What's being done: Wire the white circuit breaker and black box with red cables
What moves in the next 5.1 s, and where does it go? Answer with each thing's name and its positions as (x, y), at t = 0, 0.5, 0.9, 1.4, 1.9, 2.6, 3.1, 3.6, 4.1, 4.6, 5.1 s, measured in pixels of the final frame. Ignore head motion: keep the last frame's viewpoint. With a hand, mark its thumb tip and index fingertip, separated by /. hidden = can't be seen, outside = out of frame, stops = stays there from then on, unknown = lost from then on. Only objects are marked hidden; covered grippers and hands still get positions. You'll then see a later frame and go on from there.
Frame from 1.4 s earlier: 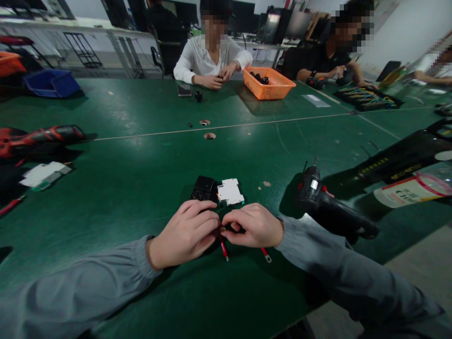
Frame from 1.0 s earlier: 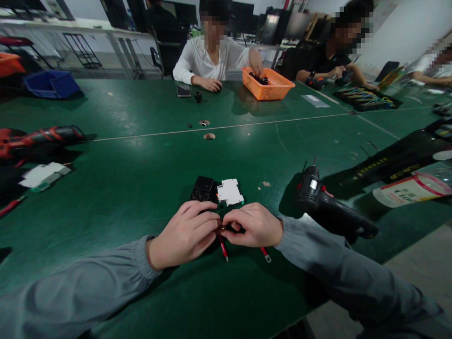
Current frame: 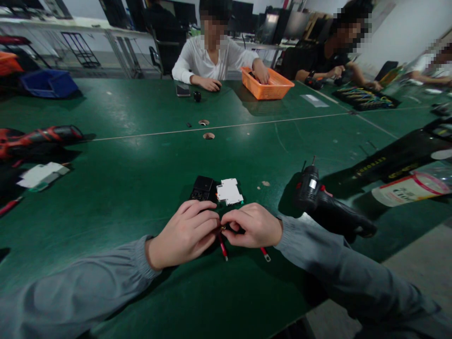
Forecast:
white circuit breaker: (229, 192) (229, 192) (229, 192) (229, 192) (229, 192) (229, 192) (229, 192) (237, 182) stops
black box: (204, 190) (204, 190) (204, 190) (204, 190) (203, 192) (201, 194) (201, 195) (201, 195) (199, 193) (197, 192) (192, 186)
small metal screw: (223, 227) (223, 227) (223, 228) (223, 230) (232, 199) (235, 194) (235, 195) (242, 184) hidden hidden hidden
left hand: (214, 229)/(221, 227) (216, 229)/(220, 227) (215, 230)/(219, 227) (216, 230)/(217, 229) (200, 208)/(206, 199) (207, 212)/(211, 180) stops
right hand: (225, 231)/(223, 225) (226, 230)/(223, 224) (225, 232)/(222, 225) (225, 233)/(222, 226) (234, 204)/(233, 199) (235, 198)/(237, 194) (231, 203)/(237, 188) (239, 192)/(244, 178) (243, 187)/(245, 188) (254, 183)/(255, 185) (240, 193)/(251, 196)

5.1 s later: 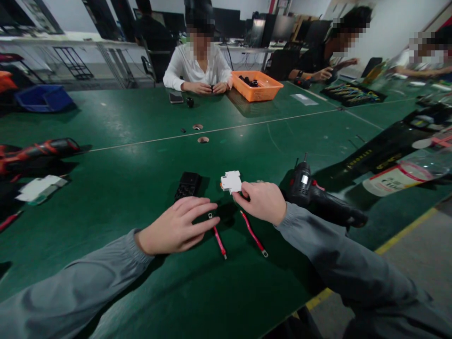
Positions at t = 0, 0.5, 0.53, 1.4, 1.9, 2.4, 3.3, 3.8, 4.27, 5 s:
white circuit breaker: (231, 182) (231, 182) (231, 182) (228, 198) (234, 206) (230, 204) (231, 200) (230, 204) stops
red cable with ring lug: (218, 237) (211, 246) (211, 248) (215, 248) (209, 226) (203, 210) (206, 218) (208, 219) (205, 216) (202, 218)
red cable with ring lug: (254, 234) (260, 227) (261, 223) (266, 228) stops
left hand: (200, 228)/(218, 219) (206, 250)/(214, 241) (206, 250)/(215, 242) (211, 248)/(219, 246) (209, 232)/(215, 228) (205, 216)/(211, 217) (207, 222)/(212, 221) (208, 221)/(217, 218) (208, 222)/(215, 218) (209, 221)/(212, 222)
right hand: (236, 193)/(246, 195) (245, 203)/(254, 207) (247, 200)/(255, 204) (234, 217)/(228, 197) (237, 217)/(225, 195) (236, 212)/(225, 188) (234, 211)/(226, 185) (234, 214)/(223, 187) (235, 212)/(223, 190) (236, 207)/(222, 188)

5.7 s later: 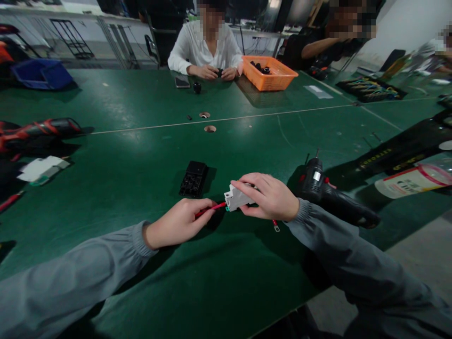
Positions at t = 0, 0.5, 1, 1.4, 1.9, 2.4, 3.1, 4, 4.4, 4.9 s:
white circuit breaker: (238, 197) (239, 198) (238, 199) (238, 197) (237, 199) (241, 194) (241, 194) (235, 204) (231, 207) (241, 190)
red cable with ring lug: (213, 208) (213, 209) (213, 208) (215, 206) (214, 208) (214, 206) (212, 202) (210, 227) (201, 229) (211, 198)
left hand: (216, 211)/(218, 215) (216, 212)/(217, 216) (216, 211)/(216, 216) (217, 210)/(217, 214) (216, 211)/(216, 217) (217, 211)/(221, 211) (210, 205)/(212, 211) (213, 231)/(208, 233) (214, 223)/(216, 223) (195, 185)/(204, 194)
right hand: (244, 201)/(232, 183) (244, 203)/(232, 184) (243, 203)/(231, 184) (242, 203)/(229, 183) (241, 204)/(229, 185) (246, 199)/(235, 180) (245, 202)/(237, 179) (241, 209)/(230, 190) (237, 212)/(226, 193) (242, 196)/(238, 178)

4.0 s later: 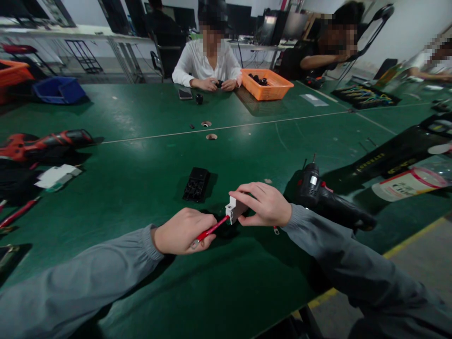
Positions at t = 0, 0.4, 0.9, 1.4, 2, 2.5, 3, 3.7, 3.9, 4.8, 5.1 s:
white circuit breaker: (236, 208) (232, 211) (241, 194) stops
red cable with ring lug: (212, 230) (204, 232) (213, 203) (213, 209) (213, 209) (211, 209) (212, 211) (211, 212) stops
black cordless drill: (326, 196) (326, 196) (326, 196) (326, 196) (326, 196) (323, 188) (322, 193) outside (418, 259) (317, 248) (316, 247)
left hand: (214, 233)/(210, 236) (216, 226)/(218, 226) (198, 190)/(206, 199) (207, 215)/(211, 208) (207, 213)/(209, 209) (209, 216)/(212, 208) (207, 214)/(211, 209) (206, 216)/(210, 211) stops
right hand: (241, 212)/(230, 194) (238, 215)/(227, 197) (241, 201)/(238, 183) (239, 206)/(232, 193) (235, 208)/(229, 191) (317, 191)/(312, 172) (315, 202)/(320, 194) unknown

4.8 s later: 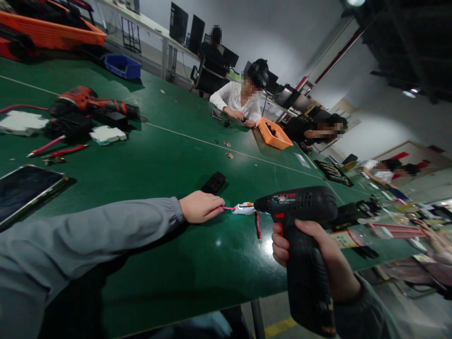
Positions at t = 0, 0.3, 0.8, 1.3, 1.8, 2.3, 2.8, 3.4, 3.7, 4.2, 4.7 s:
white circuit breaker: (244, 208) (244, 208) (244, 208) (244, 208) (244, 208) (244, 208) (244, 208) (244, 208) (242, 208) (239, 207) (231, 211)
red cable with ring lug: (227, 208) (227, 209) (227, 208) (227, 209) (228, 208) (228, 208) (229, 208) (222, 206) (222, 206) (219, 203) (208, 204)
red cable with ring lug: (258, 226) (258, 226) (258, 226) (258, 226) (258, 226) (258, 226) (258, 226) (258, 226) (258, 226) (258, 226) (246, 221)
black cordless drill: (302, 229) (302, 229) (302, 229) (303, 228) (318, 228) (289, 207) (279, 200) (281, 201) (280, 205) (284, 208) (284, 208)
left hand: (223, 210)/(222, 210) (223, 210)/(222, 209) (223, 210)/(222, 209) (223, 210)/(222, 209) (223, 210)/(222, 210) (222, 208)/(223, 207) (223, 210)/(226, 206) (239, 228)/(249, 222) (245, 219)/(259, 207) (242, 218)/(250, 211) (235, 218)/(240, 212)
right hand: (294, 219)/(279, 230) (293, 218)/(279, 229) (294, 218)/(279, 230) (294, 219)/(279, 229) (308, 219)/(289, 228) unknown

